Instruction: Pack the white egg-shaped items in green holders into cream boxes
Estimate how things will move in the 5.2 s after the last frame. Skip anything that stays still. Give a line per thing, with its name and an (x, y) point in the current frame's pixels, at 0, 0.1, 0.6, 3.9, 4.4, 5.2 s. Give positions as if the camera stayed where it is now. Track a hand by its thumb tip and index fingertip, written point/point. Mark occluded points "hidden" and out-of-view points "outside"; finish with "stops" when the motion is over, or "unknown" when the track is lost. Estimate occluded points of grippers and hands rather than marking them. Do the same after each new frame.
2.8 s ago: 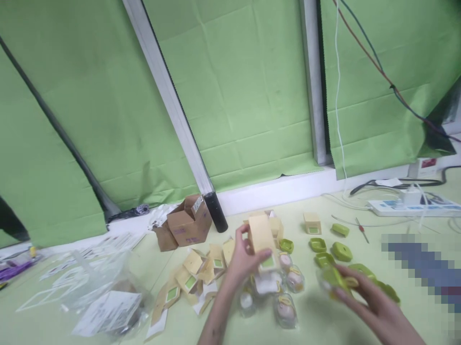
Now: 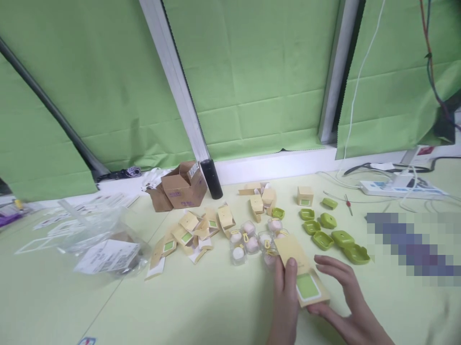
cream box with green label: (303, 275) (308, 286) (310, 298) (290, 196) stops
cream box with green label: (256, 207) (256, 207) (256, 207) hidden (227, 275) (227, 275)
green plastic holder: (322, 241) (322, 241) (322, 241) (320, 244) (317, 249) (317, 249)
white egg-shaped item: (270, 257) (270, 257) (270, 257) (270, 257) (278, 265) (362, 281)
clear plastic cover: (269, 260) (269, 260) (269, 260) (269, 260) (278, 267) (283, 266)
left hand: (292, 262)/(285, 252) (305, 280)/(296, 258) (318, 331)/(296, 281) unknown
right hand: (315, 307)/(318, 270) (325, 304)/(318, 260) (321, 293)/(311, 278) (315, 247)/(315, 243) (293, 260)/(287, 249) (347, 267)/(342, 260)

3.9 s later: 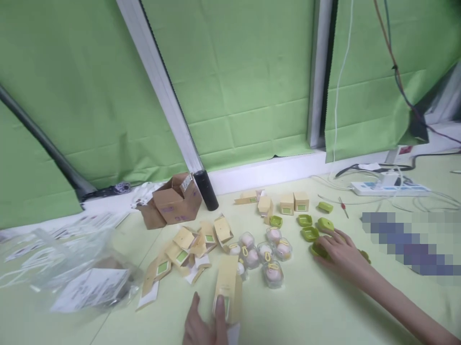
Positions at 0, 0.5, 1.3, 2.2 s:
green plastic holder: (321, 251) (318, 257) (318, 257) (300, 293)
white egg-shaped item: (273, 274) (281, 280) (368, 290) (360, 279)
clear plastic cover: (273, 276) (281, 283) (286, 280) (290, 273)
small yellow loop: hidden hidden (351, 274) (337, 270)
right hand: (316, 255)/(316, 250) (296, 273)/(288, 261) (350, 276)/(345, 267) (333, 270)/(334, 268)

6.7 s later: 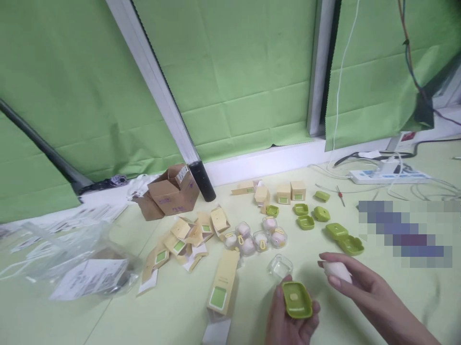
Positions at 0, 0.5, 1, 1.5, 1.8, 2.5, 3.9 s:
cream box with green label: (223, 283) (223, 283) (223, 283) (223, 283) (223, 283) (223, 283) (303, 285)
green plastic holder: (297, 300) (300, 316) (300, 313) (299, 310) (298, 308) (295, 280) (303, 238)
white egg-shaped item: (338, 273) (309, 310) (311, 323) (308, 320) (299, 306) hidden hidden
clear plastic cover: (280, 267) (280, 267) (280, 267) (280, 267) (280, 267) (289, 291) hidden
small yellow loop: (295, 298) hidden hidden hidden hidden hidden (308, 236)
left hand: (278, 280)/(291, 278) (289, 293)/(304, 296) unknown
right hand: (328, 278)/(323, 262) (308, 319)/(293, 296) (311, 323)/(288, 309) (306, 328)/(279, 303) (309, 339)/(294, 278) (303, 293)/(279, 271) (304, 240)/(296, 231)

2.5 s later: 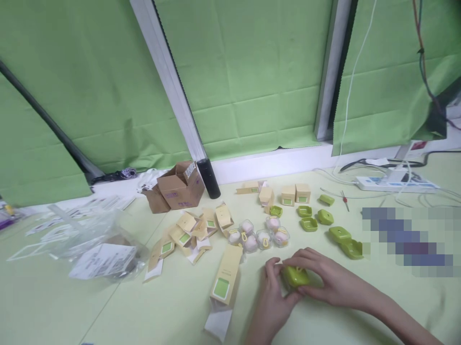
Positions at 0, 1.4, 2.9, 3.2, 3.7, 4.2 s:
cream box with green label: (227, 276) (304, 280) (296, 272) (294, 263) (293, 259) hidden
green plastic holder: (296, 276) (306, 236) hidden hidden hidden hidden
left hand: (298, 291)/(281, 262) (306, 272)/(289, 250) (291, 253)/(282, 245) (290, 247)/(282, 237) (289, 243)/(288, 234) unknown
right hand: (303, 288)/(281, 266) (307, 237)/(299, 230) (308, 223)/(302, 220) (299, 229)/(291, 226) (300, 230)/(292, 237) (314, 320)/(296, 274)

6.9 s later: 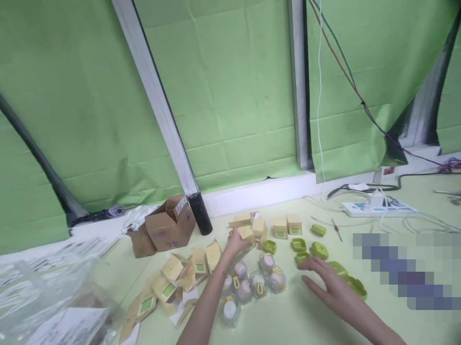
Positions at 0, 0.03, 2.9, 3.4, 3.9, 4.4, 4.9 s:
green plastic holder: (302, 259) (302, 259) hidden (270, 276) (273, 269) (273, 269) (281, 272)
white egg-shaped item: (277, 280) (277, 280) (311, 281) (310, 285) (308, 284) (306, 283) hidden
small yellow loop: hidden hidden (303, 274) (299, 271) (295, 271) (291, 272) (286, 273)
right hand: (304, 278)/(297, 271) (298, 278)/(291, 269) (300, 267)/(294, 262) (296, 257)/(290, 258) unknown

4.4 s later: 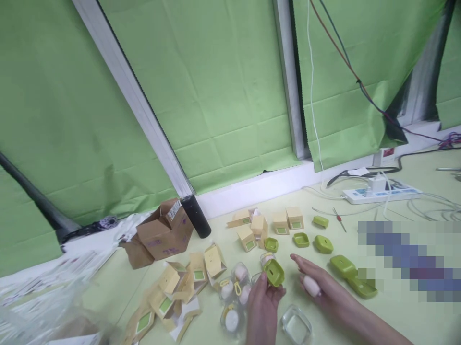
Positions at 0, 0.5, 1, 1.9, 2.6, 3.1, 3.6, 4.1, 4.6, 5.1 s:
green plastic holder: (274, 273) (283, 276) (288, 278) (291, 291) (298, 273) (277, 274) (283, 293) (288, 309) stops
white egg-shaped item: (311, 286) hidden hidden hidden hidden (305, 271) (287, 281) (294, 300) (287, 296) (291, 302)
small yellow loop: (293, 274) (288, 277) (290, 276) (290, 286) hidden hidden hidden hidden hidden hidden
left hand: (266, 273)/(272, 271) (280, 278)/(285, 274) (288, 282)/(293, 280) (292, 292)/(283, 295) (286, 281)/(278, 262) (269, 274)/(276, 275) (277, 275)/(289, 277) (279, 281)/(297, 292) unknown
right hand: (295, 259)/(293, 256) (287, 272)/(288, 271) (290, 277)/(287, 279) (305, 321)/(287, 268) (297, 287)/(293, 263) (304, 256)/(290, 260) (288, 292)/(278, 269) (289, 307)/(272, 286) (288, 304)/(266, 281) (293, 312)/(269, 300)

